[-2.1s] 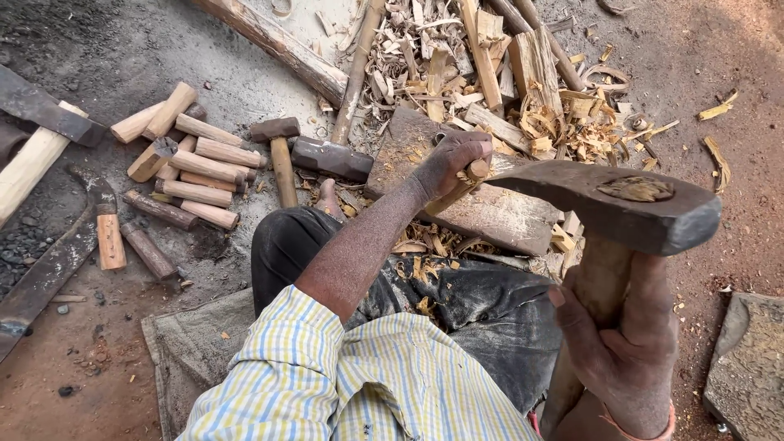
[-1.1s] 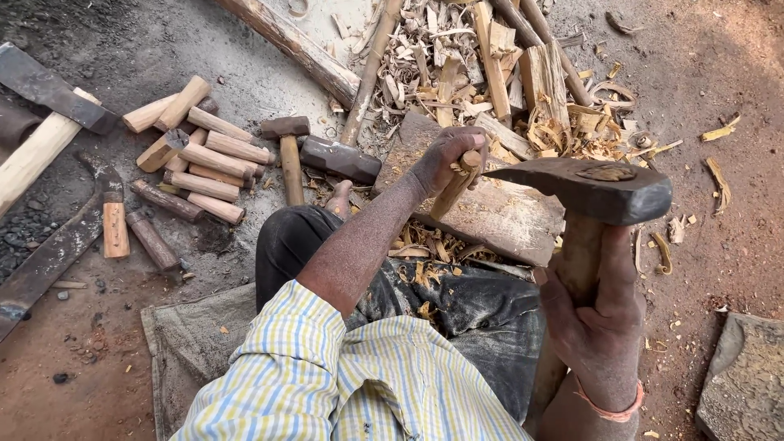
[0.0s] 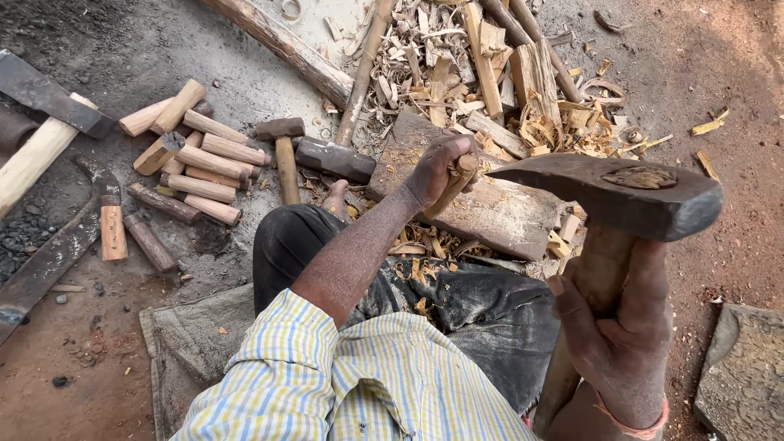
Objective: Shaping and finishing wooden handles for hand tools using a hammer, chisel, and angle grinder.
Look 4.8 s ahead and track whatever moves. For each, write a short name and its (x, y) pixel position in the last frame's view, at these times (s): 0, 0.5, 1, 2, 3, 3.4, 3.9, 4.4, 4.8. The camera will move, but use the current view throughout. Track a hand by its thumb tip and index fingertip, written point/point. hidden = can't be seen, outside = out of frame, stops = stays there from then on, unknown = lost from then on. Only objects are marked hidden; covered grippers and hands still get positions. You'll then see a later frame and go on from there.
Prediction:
adze with long wooden handle: (600, 272) (587, 263) (559, 254) (565, 249) (493, 210) (478, 187) (451, 216) (456, 217) (448, 218)
short yellowish wooden tool handle: (450, 189) (451, 190) (451, 197) (449, 195) (439, 243) (443, 245) (448, 250) stops
left hand: (465, 142)/(473, 162) (466, 145)/(477, 163) (467, 145)/(476, 168) (462, 151)/(475, 168) (443, 217)/(446, 232) (443, 217)/(449, 232) (453, 220)/(455, 233) stops
right hand: (563, 283)/(657, 222) (560, 276)/(652, 214) (544, 267)/(606, 202) (535, 261)/(592, 191) (482, 234)/(503, 171) (473, 214)/(482, 145) (444, 234)/(445, 182) (451, 235)/(448, 176) (449, 235)/(439, 183)

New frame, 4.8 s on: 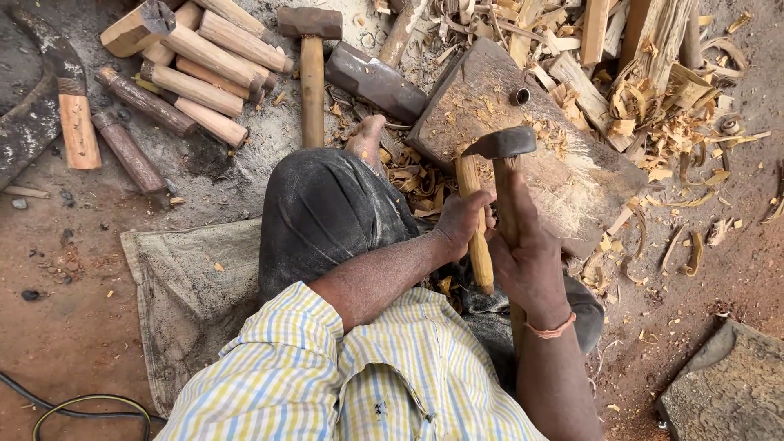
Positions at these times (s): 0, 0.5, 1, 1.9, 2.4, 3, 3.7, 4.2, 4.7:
adze with long wooden handle: (510, 220) (525, 226) (512, 221) (519, 226) (525, 226) (551, 226) (523, 225) stops
left hand: (494, 193)/(490, 205) (486, 182)/(481, 197) (479, 184)/(480, 200) (485, 186)/(482, 197) (483, 185)/(483, 204) (487, 184)/(484, 199) (484, 182)/(482, 202) (485, 186)/(475, 200) (476, 179)/(480, 196)
right hand: (498, 233)/(523, 179) (517, 242)/(554, 179) (501, 239)/(534, 175) (498, 239)/(537, 174) (504, 246)/(538, 178) (520, 248)/(575, 185) (497, 242)/(541, 177) (505, 238)/(545, 173) (499, 240)/(541, 177)

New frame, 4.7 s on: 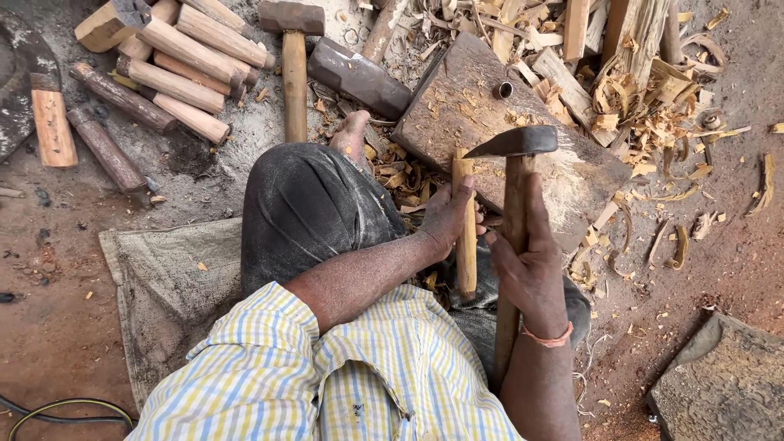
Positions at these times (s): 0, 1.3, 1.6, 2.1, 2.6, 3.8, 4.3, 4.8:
adze with long wooden handle: (516, 223) (506, 225) (540, 221) (523, 222) (552, 222) (549, 219) (541, 243) (564, 267)
short yellowish wooden tool handle: (466, 223) (464, 221) (472, 217) (464, 219) (469, 215) (458, 206) (479, 219) (507, 376)
left hand: (467, 175)/(471, 193) (451, 172)/(472, 190) (476, 181)/(478, 193) (481, 186)/(475, 197) (472, 178)/(481, 187) (448, 160)/(469, 176) (511, 214)/(503, 202) (606, 373)/(558, 340)
right hand: (488, 236)/(531, 173) (513, 242)/(570, 182) (515, 237)/(573, 168) (505, 246)/(552, 182) (522, 243)/(589, 170) (531, 241)/(618, 184) (502, 258)/(551, 221) (468, 393)/(468, 336)

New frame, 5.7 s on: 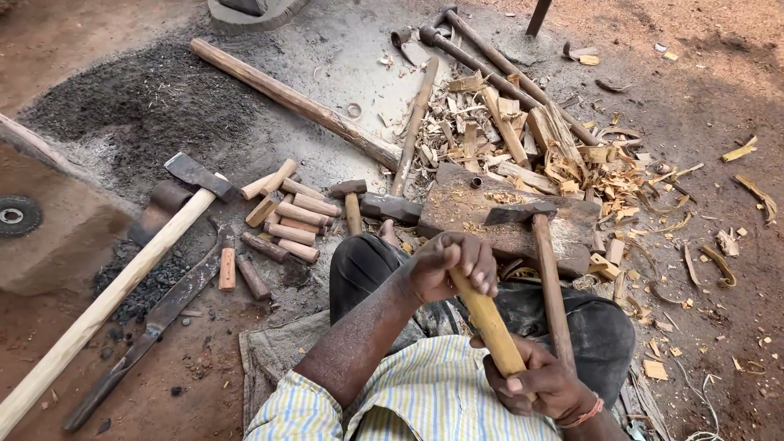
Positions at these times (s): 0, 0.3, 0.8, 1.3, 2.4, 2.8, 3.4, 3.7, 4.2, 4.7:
adze with long wooden handle: (550, 272) (550, 272) (550, 272) (550, 272) (541, 259) (543, 268) (544, 269) (538, 274) (521, 286) (525, 280)
short yellowish wooden tool handle: (485, 315) (513, 284) (477, 171) (387, 150) (444, 149) (446, 158) (450, 160) (452, 158) (454, 169) (458, 172)
left hand: (452, 257)/(454, 271) (475, 246)/(460, 207) (472, 208)/(459, 198) (376, 140)/(398, 141) (460, 171)/(453, 166) (461, 178)/(454, 172) (470, 179)/(463, 156) (478, 165)/(470, 159) (477, 179)/(468, 175) (477, 183)/(473, 168)
right hand: (509, 382)/(471, 344) (512, 342)/(506, 314) (542, 258)/(551, 234) (465, 198)/(471, 169) (526, 278)/(550, 239) (525, 268)/(548, 226) (521, 262)/(548, 218) (518, 269)/(543, 229) (510, 311)/(503, 270) (696, 281)/(708, 273)

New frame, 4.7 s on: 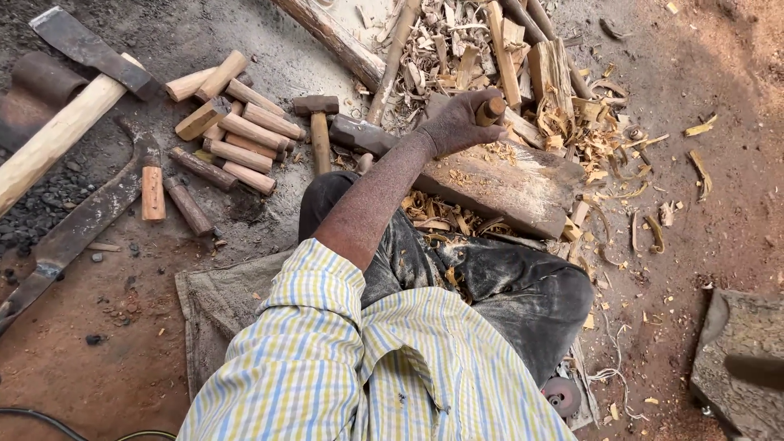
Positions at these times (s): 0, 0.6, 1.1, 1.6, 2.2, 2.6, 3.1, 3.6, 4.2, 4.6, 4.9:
adze with long wooden handle: (537, 250) (532, 237) (511, 211) (512, 190) stops
short yellowish wooden tool handle: (488, 114) (480, 101) (275, 203) (262, 193) (291, 190) (275, 186) (351, 51) (399, 64) (398, 70) (403, 64) (397, 69)
small sledge hammer with wooden handle: (318, 135) (318, 135) (318, 135) (318, 135) (318, 124) (315, 142) (476, 61) (507, 72) (541, 85) (490, 100) (455, 110)
left hand: (509, 133)/(508, 111) (500, 116)/(495, 104) (335, 174)/(305, 158) (319, 160)/(299, 162) (318, 173)/(316, 172) (313, 162)/(309, 165) (380, 56)/(364, 60) (421, 72)/(410, 68) (416, 76)/(403, 73) (423, 75)/(411, 67) (414, 77)/(406, 64)
right hand: (742, 292)/(753, 283) (504, 250)/(517, 204) (454, 216)/(461, 185) (315, 140)/(318, 133) (313, 142)/(321, 133) (306, 135)/(317, 129) (454, 105)/(467, 73) (583, 143)/(598, 123) (506, 157)/(518, 131) (531, 139)/(538, 124) (440, 138)/(450, 118)

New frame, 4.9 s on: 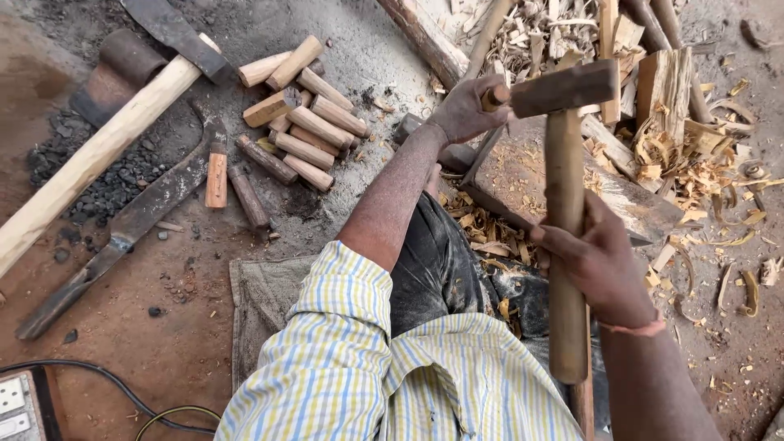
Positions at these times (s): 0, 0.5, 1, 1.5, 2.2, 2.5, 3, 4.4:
short yellowish wooden tool handle: (492, 99) (493, 91) (486, 92) (475, 89) (467, 120) (478, 102) (486, 118) (486, 113)
small sledge hammer with wooden handle: (565, 196) (717, 195) (746, 342) (566, 179) (505, 202) (581, 233) hidden (550, 187)
left hand: (511, 113)/(504, 95) (514, 107)/(498, 94) (507, 110)/(497, 92) (502, 109)/(487, 96) (482, 124)/(462, 68) (499, 124)/(497, 101) (508, 133)/(495, 121) (510, 124)/(498, 104)
right hand: (538, 226)/(554, 199) (622, 203)/(657, 174) (593, 199)/(615, 175) (536, 234)/(566, 205) (495, 263)/(516, 230) (568, 301)/(581, 248) unknown

